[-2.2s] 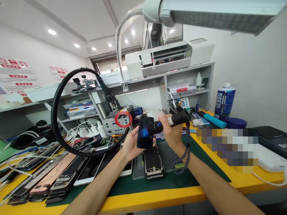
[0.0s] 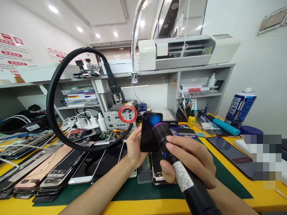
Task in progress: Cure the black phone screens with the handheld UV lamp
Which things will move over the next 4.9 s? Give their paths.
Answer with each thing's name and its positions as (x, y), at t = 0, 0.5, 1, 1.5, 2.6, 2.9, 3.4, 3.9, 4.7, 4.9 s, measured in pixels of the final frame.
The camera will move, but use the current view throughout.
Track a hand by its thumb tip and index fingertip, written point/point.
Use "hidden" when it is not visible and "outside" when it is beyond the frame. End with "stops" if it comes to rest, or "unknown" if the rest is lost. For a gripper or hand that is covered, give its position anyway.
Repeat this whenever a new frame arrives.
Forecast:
black handheld UV lamp: (180, 169) (176, 169) (178, 168) (169, 177) (156, 188) (152, 191) (154, 189) (157, 187) (159, 181) (160, 180)
black phone screen: (151, 132) (151, 132) (147, 128) (146, 127) (140, 122) (138, 121) stops
left hand: (142, 126)/(153, 128) (142, 125)/(153, 128) (137, 123)/(148, 124) (136, 122)/(147, 125) (130, 119)/(147, 121) (129, 118)/(144, 120) (126, 117)/(143, 118) (126, 117)/(142, 118) (128, 118)/(143, 116) (128, 118)/(141, 119)
right hand: (166, 156)/(168, 147) (163, 161)/(167, 151) (165, 157)/(168, 149) (157, 166)/(160, 157) (145, 182)/(147, 170) (142, 188)/(142, 175) (142, 187)/(143, 174) (146, 181)/(146, 171) (150, 172)/(151, 164) (151, 172)/(152, 163)

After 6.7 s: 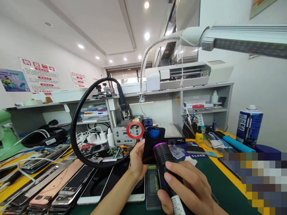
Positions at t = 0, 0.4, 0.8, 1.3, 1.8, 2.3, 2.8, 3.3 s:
black handheld UV lamp: (170, 182) (173, 180) (177, 180) (176, 179) (181, 175) (199, 148) (196, 147) (195, 143)
black phone screen: (153, 145) (153, 145) (152, 144) (152, 144) (149, 143) (154, 148) (165, 150) (171, 166)
left hand: (145, 140)/(153, 138) (145, 139)/(153, 142) (145, 138)/(153, 141) (143, 138)/(152, 141) (145, 136)/(156, 140) (158, 142)/(156, 144) (171, 152)/(156, 145) (179, 168)/(162, 159)
right hand: (166, 186)/(167, 178) (167, 181)/(167, 174) (169, 174)/(170, 168) (168, 173)/(169, 167) (169, 161)/(171, 155) (185, 138)/(187, 137) (182, 136)/(184, 136) (184, 136)/(186, 133)

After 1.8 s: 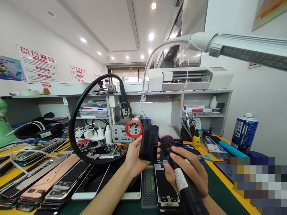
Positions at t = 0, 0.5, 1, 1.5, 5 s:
black handheld UV lamp: (180, 175) (198, 150) (194, 149) (193, 145) hidden
black phone screen: (149, 143) (153, 147) (164, 151) (168, 167) (167, 181)
left hand: (144, 135)/(155, 140) (157, 142)/(155, 144) (169, 153)/(155, 145) (176, 169)/(159, 160) outside/(33, 209)
right hand: (168, 161)/(171, 155) (185, 139)/(186, 139) (182, 138)/(183, 138) (183, 137)/(185, 135) unknown

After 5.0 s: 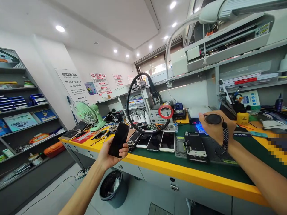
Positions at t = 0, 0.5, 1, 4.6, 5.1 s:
black phone screen: (119, 140) (142, 139) (172, 121) (175, 113) (175, 113)
left hand: (120, 139)/(125, 140) (140, 132)/(152, 140) (168, 116)/(180, 120) (168, 112)/(181, 111) (168, 112)/(181, 111)

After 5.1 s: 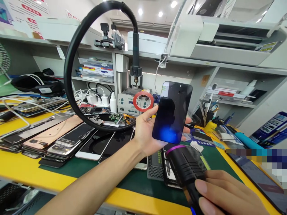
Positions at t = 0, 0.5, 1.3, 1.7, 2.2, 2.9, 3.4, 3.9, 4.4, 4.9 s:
black handheld UV lamp: hidden hidden (176, 176) (175, 174) (175, 169) (180, 165) (181, 164) (180, 163) (181, 189) (179, 194)
black phone screen: (172, 113) (172, 111) (173, 107) (170, 107) (173, 111) (174, 95) (175, 105) (171, 102) (164, 108) (165, 109)
left hand: (159, 106)/(185, 112) (161, 106)/(184, 112) (157, 104)/(189, 108) (155, 104)/(188, 110) (155, 105)/(194, 116) (167, 111)/(167, 100) (173, 120)/(166, 96) (172, 113)/(161, 94) (150, 99)/(177, 104) (151, 100)/(181, 107)

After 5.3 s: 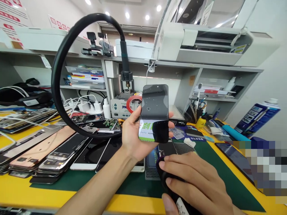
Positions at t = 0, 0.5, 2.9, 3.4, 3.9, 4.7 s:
black handheld UV lamp: (175, 194) (178, 188) hidden hidden (201, 183) (236, 177)
black phone screen: (154, 113) (155, 115) (168, 124) (166, 123) (162, 117) (166, 123)
left hand: (143, 106)/(166, 107) (144, 107)/(168, 108) (153, 116)/(180, 123) (153, 115)/(175, 119) (150, 114)/(167, 117) (157, 118)/(172, 122)
right hand: (170, 188)/(170, 187) (173, 182)/(174, 183) unknown

